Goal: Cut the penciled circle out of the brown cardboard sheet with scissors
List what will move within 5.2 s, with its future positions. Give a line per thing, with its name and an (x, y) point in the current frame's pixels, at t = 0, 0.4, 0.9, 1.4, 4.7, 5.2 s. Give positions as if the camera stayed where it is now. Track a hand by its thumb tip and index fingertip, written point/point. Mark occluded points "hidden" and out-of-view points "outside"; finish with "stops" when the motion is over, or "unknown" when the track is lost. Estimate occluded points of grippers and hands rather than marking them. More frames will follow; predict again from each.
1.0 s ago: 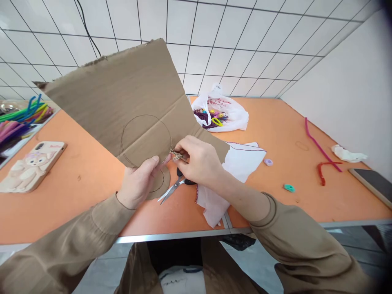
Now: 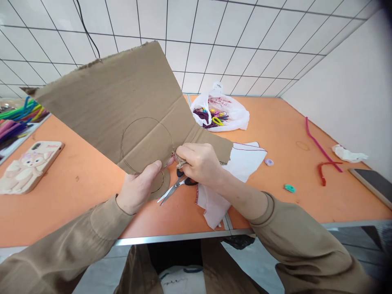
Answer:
brown cardboard sheet: (126, 110) (107, 98) (131, 107) hidden (175, 142) (171, 133)
black-handled scissors: (177, 185) (175, 187) (174, 180) (179, 180) (156, 183) (156, 183)
round cardboard disc: (159, 183) (159, 183) (153, 171) hidden hidden hidden
left hand: (163, 161)/(167, 153) (137, 140)/(136, 134) (145, 144)/(149, 145) unknown
right hand: (184, 158)/(181, 163) (182, 172)/(182, 179) (190, 171)/(184, 181) (184, 187)/(166, 183) unknown

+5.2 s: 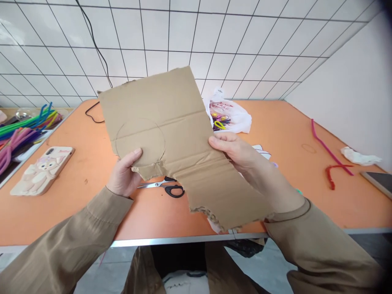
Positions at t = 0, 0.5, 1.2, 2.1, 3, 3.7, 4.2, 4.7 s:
brown cardboard sheet: (175, 137) (175, 141) (169, 121) (158, 135) (172, 125) (156, 113) (160, 122) (163, 120)
black-handled scissors: (162, 185) (162, 185) (162, 185) (162, 185) (162, 185) (167, 195) (174, 187) (165, 197)
left hand: (141, 146)/(142, 137) (116, 103)/(111, 73) (163, 71)/(147, 90) unknown

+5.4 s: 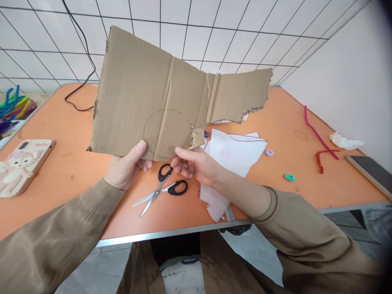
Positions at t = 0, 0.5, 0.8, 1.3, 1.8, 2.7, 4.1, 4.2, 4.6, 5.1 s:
brown cardboard sheet: (164, 102) (168, 103) (162, 99) (164, 111) (161, 109) (158, 108) (169, 122) (169, 122) (168, 122) (165, 121)
black-handled scissors: (161, 189) (161, 189) (160, 189) (158, 191) (160, 186) (191, 178) (196, 171) stops
left hand: (150, 141)/(149, 148) (151, 141)/(152, 149) (142, 136)/(143, 153) (135, 133)/(144, 142) (125, 128)/(141, 138) (135, 139)/(139, 143) (137, 142)/(134, 148) (134, 142)/(135, 144) (133, 142)/(133, 145) (134, 141)/(133, 140)
right hand: (171, 148)/(172, 165) (172, 154)/(174, 165) (175, 184)/(172, 187) (173, 186)/(158, 185) (171, 187)/(166, 186) (193, 214)/(176, 187) (206, 190)/(187, 180) (206, 189)/(187, 180) (211, 187)/(191, 180) (207, 186)/(189, 180)

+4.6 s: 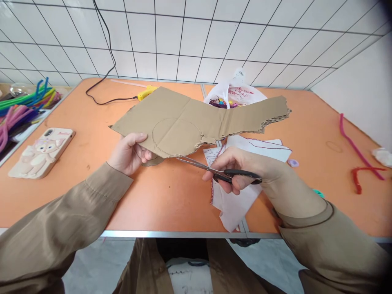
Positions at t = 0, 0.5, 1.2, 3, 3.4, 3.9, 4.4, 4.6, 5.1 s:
brown cardboard sheet: (185, 119) (182, 117) (182, 119) (187, 120) (189, 119) (185, 118) (185, 115) (184, 114) (186, 110)
right hand: (228, 192)/(204, 182) (223, 191)/(201, 182) (218, 198)/(199, 185) (218, 198)/(201, 186) (222, 191)/(202, 190) (211, 192)/(199, 186) (219, 196)/(202, 187) (218, 195)/(201, 187) (218, 192)/(199, 187)

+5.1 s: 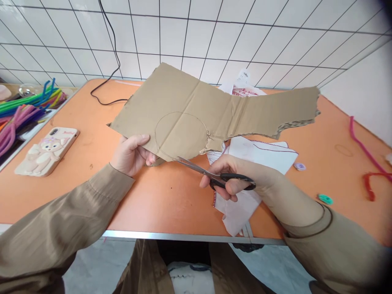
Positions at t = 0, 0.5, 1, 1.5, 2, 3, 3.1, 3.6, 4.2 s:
brown cardboard sheet: (190, 110) (183, 113) (174, 120) (175, 123) (178, 128) (175, 129) (174, 129) (173, 122) (173, 119)
black-handled scissors: (214, 176) (213, 178) (207, 150) (206, 151) (205, 154) (206, 155) stops
left hand: (152, 137)/(150, 141) (152, 134)/(152, 141) (145, 133)/(147, 134) (145, 135)/(149, 137) (142, 139)/(149, 139) (142, 140)/(150, 141) (143, 140)/(149, 141) (143, 136)/(146, 138) (147, 137)/(151, 137)
right hand: (222, 194)/(202, 189) (202, 195)/(193, 175) (213, 148)/(207, 140) (214, 146)/(205, 145) (211, 146)/(205, 146) (216, 141)/(211, 149) (216, 142)/(211, 149) (215, 148)/(204, 149) (207, 160)/(204, 154)

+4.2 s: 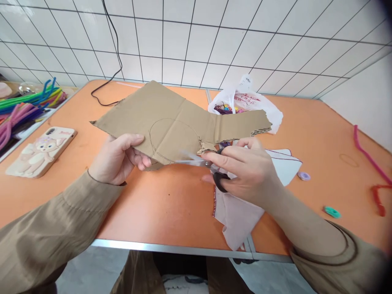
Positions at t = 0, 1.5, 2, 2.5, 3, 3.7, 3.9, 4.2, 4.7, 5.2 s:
brown cardboard sheet: (173, 123) (185, 105) (197, 117) (194, 109) (198, 109) (159, 103) (169, 103) (171, 109) (172, 109) (170, 112)
black-handled scissors: (207, 163) (234, 142) (240, 142) (241, 143) (238, 143) (211, 162) (215, 160) (216, 165) (209, 166) (210, 166)
left hand: (145, 140)/(149, 140) (141, 140)/(139, 149) (156, 146)/(158, 158) (155, 144)/(150, 159) (165, 149)/(171, 148) (157, 139)/(149, 121) (160, 141)/(150, 119) (157, 141)/(148, 118) (162, 145)/(152, 119) (162, 147)/(148, 118)
right hand: (207, 166)/(204, 160) (225, 144)/(217, 152) (219, 150)/(224, 148) (219, 155)/(226, 150) (216, 151)/(225, 147) (214, 176)/(194, 170) (219, 171)/(199, 175) (223, 171)/(195, 173) (205, 174)/(192, 171) (199, 176)/(201, 180)

